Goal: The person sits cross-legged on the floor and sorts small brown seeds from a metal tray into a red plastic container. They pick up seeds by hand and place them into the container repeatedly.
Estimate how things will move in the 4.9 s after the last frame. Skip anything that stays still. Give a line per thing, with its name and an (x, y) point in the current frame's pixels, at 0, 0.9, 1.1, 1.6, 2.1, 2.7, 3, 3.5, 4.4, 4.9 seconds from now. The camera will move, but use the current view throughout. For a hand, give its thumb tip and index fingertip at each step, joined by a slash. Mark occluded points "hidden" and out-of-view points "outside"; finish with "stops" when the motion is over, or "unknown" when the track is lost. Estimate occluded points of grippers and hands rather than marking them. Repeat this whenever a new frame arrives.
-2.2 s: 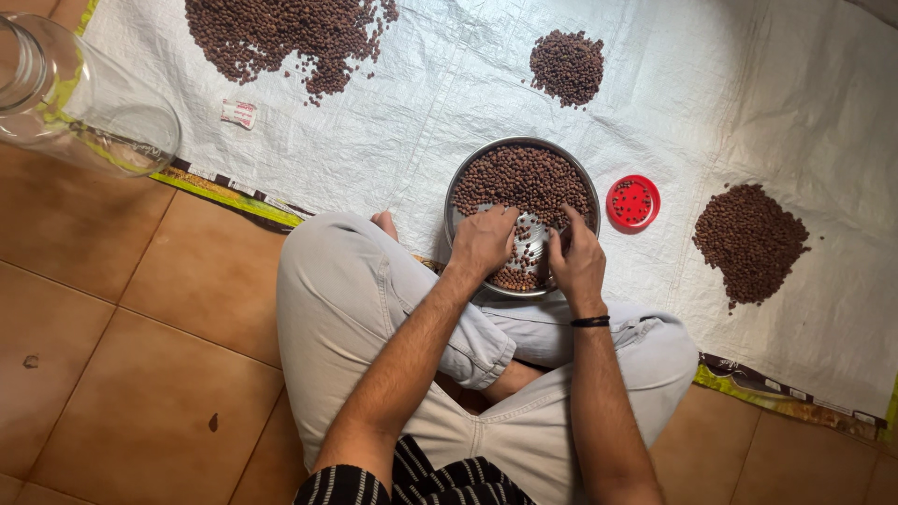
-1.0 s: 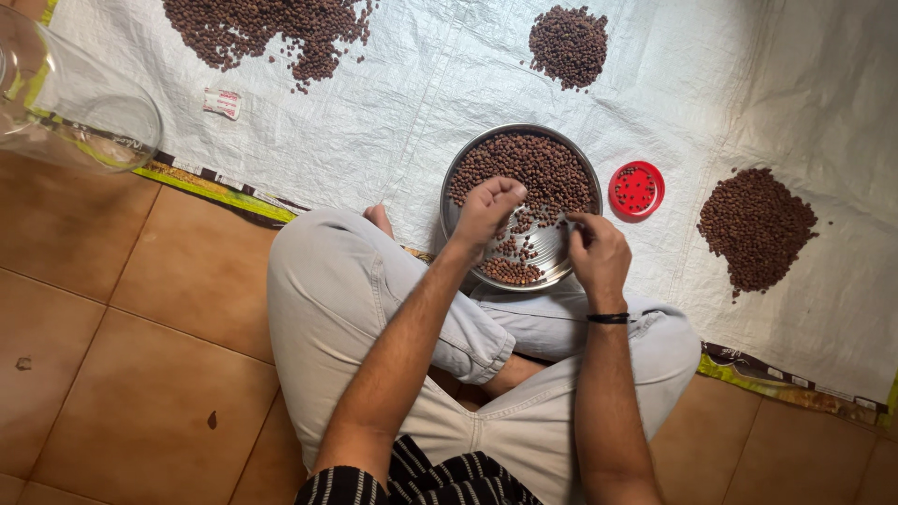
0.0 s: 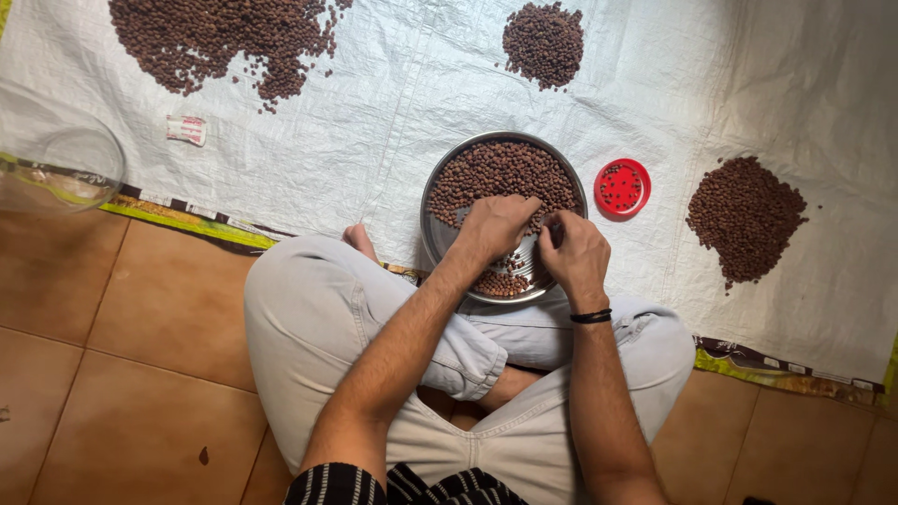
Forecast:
small brown seeds: (539, 217) (545, 224) (544, 223) (547, 217) (550, 213) (556, 214) (557, 215) (555, 216) (549, 222) (562, 215)
left hand: (524, 220)/(529, 209) (531, 223)/(534, 214) (533, 223)/(537, 213) (537, 226)/(536, 214) (537, 232)/(537, 212) (539, 233)/(541, 214) (540, 237)/(541, 216) (540, 234)/(541, 217) (554, 211)/(554, 216) (554, 228)/(551, 221)
right hand: (545, 228)/(552, 224) (551, 226)/(557, 216) (549, 227)/(555, 217) (545, 236)/(555, 234) (627, 229)/(624, 226) (607, 222)/(596, 218) (578, 228)/(581, 222) (571, 235)/(576, 231) stops

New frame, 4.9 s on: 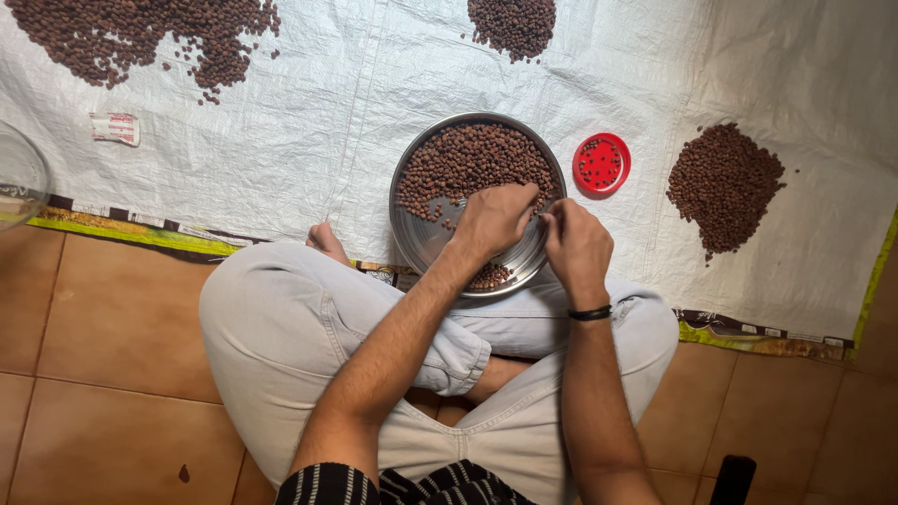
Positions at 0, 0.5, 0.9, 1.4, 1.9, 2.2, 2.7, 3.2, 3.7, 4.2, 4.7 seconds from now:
small brown seeds: (540, 201) (545, 198) (548, 200) (491, 217) (483, 221) (510, 219) (470, 231) (463, 236) (465, 240) stops
left hand: (530, 207)/(527, 200) (528, 212)/(535, 207) (535, 210)/(532, 203) (547, 216)/(551, 234) (552, 215)/(559, 252) (500, 210)/(488, 212) (432, 226)/(423, 215) (425, 240)/(435, 224) (434, 241)/(439, 229) (441, 243)/(447, 228) (448, 211)/(449, 219)
right hand: (549, 216)/(555, 215) (551, 224)/(558, 221) (545, 223)/(554, 220) (591, 226)/(587, 220) (551, 258)/(548, 247) (557, 234)/(558, 220) (533, 245)/(518, 210) (495, 249)/(495, 242) (491, 250)/(496, 245) (489, 249)/(492, 245) (513, 228)/(514, 220)

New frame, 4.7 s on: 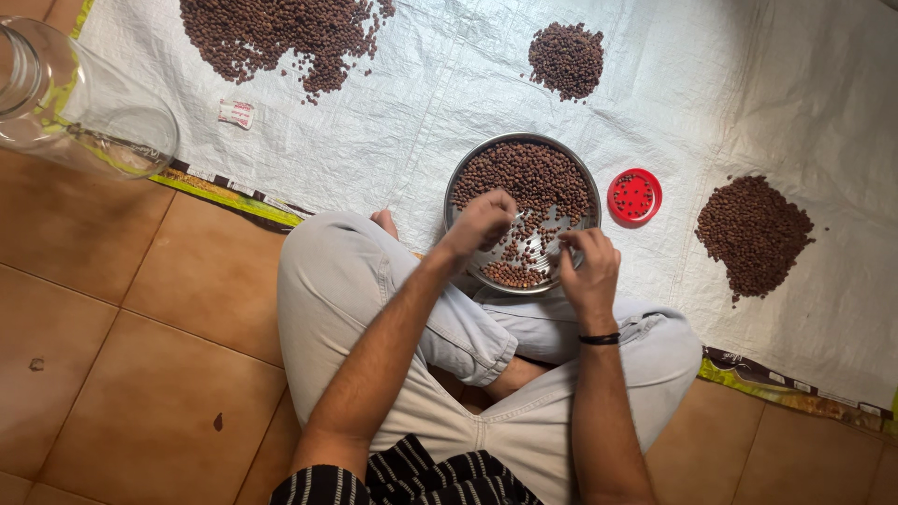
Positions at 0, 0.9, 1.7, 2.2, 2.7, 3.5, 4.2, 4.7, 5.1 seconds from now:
small brown seeds: (522, 236) (522, 232) (515, 236) (512, 236) (505, 233) (502, 232) (527, 222) (504, 225) (480, 216)
left hand: (509, 214)/(509, 222) (505, 201)/(506, 210) (484, 246)/(493, 237) (488, 242)/(496, 232) (478, 234)/(487, 228) (485, 236)/(487, 234) (504, 192)/(508, 203) (464, 165)/(477, 182) (469, 194)/(462, 189)
right hand: (562, 246)/(563, 238) (565, 247)/(562, 234) (542, 253)/(533, 227) (537, 249)/(524, 221) (533, 249)/(522, 220) (518, 251)/(505, 220) (555, 239)/(552, 218) (506, 253)/(495, 234) (499, 229)/(487, 208)

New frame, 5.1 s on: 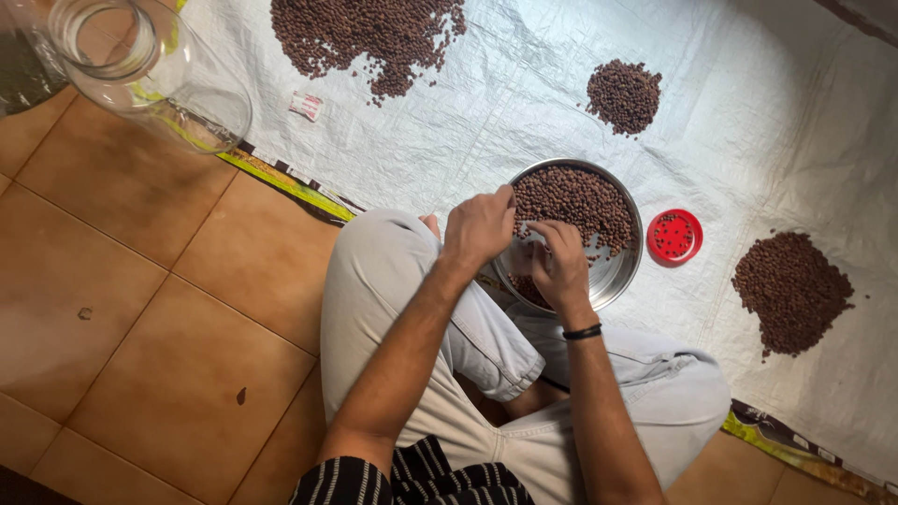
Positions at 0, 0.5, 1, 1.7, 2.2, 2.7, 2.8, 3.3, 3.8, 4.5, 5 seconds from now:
small brown seeds: (526, 229) (528, 239) (519, 238) (520, 232) (539, 244) (530, 244) (530, 243) (536, 244) (531, 244) (529, 244) (537, 243)
left hand: (513, 209)/(507, 203) (495, 218)/(499, 214) (502, 227)/(503, 218) (506, 220)/(506, 217) (514, 210)/(512, 209) (516, 219)/(518, 214) (527, 218)/(524, 214) (534, 195)/(544, 208) (517, 236)/(521, 232) (506, 241)/(512, 235) (511, 246)/(514, 240)
right hand: (538, 246)/(531, 224) (556, 235)/(547, 210) (528, 237)/(528, 225) (516, 235)/(521, 229) (598, 223)/(595, 217) (540, 229)/(544, 221) (540, 229)/(545, 222) (568, 223)/(570, 223) (553, 236)/(553, 230) (549, 248)/(547, 237) (565, 246)/(563, 239)

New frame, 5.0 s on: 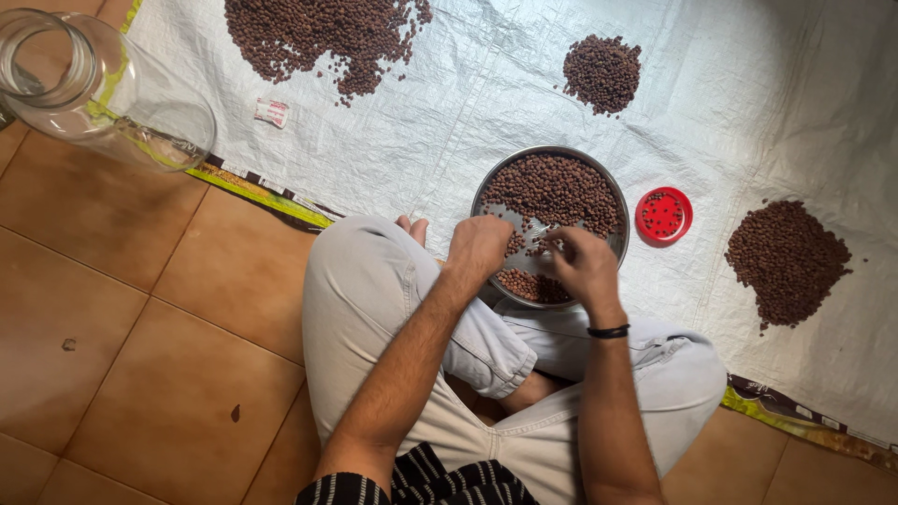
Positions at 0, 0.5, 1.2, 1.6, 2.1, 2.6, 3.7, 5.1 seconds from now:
small brown seeds: (523, 243) (509, 248) (530, 240) (527, 243) (530, 240) (529, 241) (543, 240) (560, 242)
left hand: (497, 246)/(500, 240) (491, 237)/(494, 231) (496, 241)/(501, 238) (525, 211)/(524, 210) (507, 200)/(513, 208) (491, 253)/(493, 235) (522, 233)/(516, 228) (513, 210)/(516, 221)
right hand: (551, 244)/(549, 237) (513, 253)/(512, 247) (587, 234)/(585, 230) (563, 245)/(559, 230) (563, 249)/(560, 240) (597, 252)/(597, 242) (596, 248)/(598, 237) (583, 245)/(584, 235)

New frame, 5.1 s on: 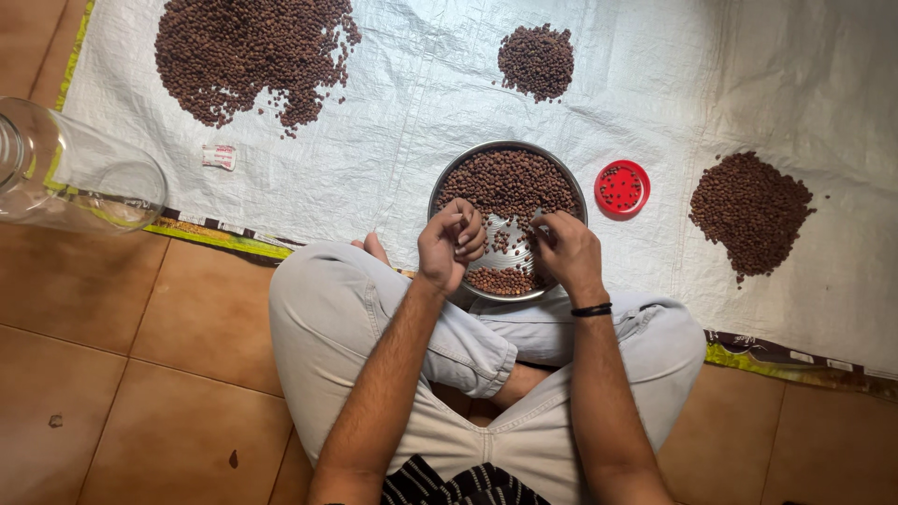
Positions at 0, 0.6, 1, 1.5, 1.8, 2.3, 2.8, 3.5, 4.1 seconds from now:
small brown seeds: (512, 236) (518, 235) (524, 238) (513, 239) (516, 238) (522, 229) (523, 230) (521, 233) (487, 233)
left hand: (458, 213)/(463, 223) (510, 216)/(506, 213) (509, 225)/(508, 221) (497, 200)/(497, 210) (507, 204)/(504, 216) (512, 221)/(511, 214) (512, 226)/(509, 221) (514, 227)/(514, 222) (527, 220)/(542, 258)
right hand: (538, 234)/(537, 224) (528, 234)/(534, 230) (559, 215)/(557, 211) (544, 230)/(543, 216) (532, 227)/(534, 219) (534, 238)/(537, 228) (531, 240)/(537, 236) (526, 228)/(531, 221) (575, 232)/(565, 226)

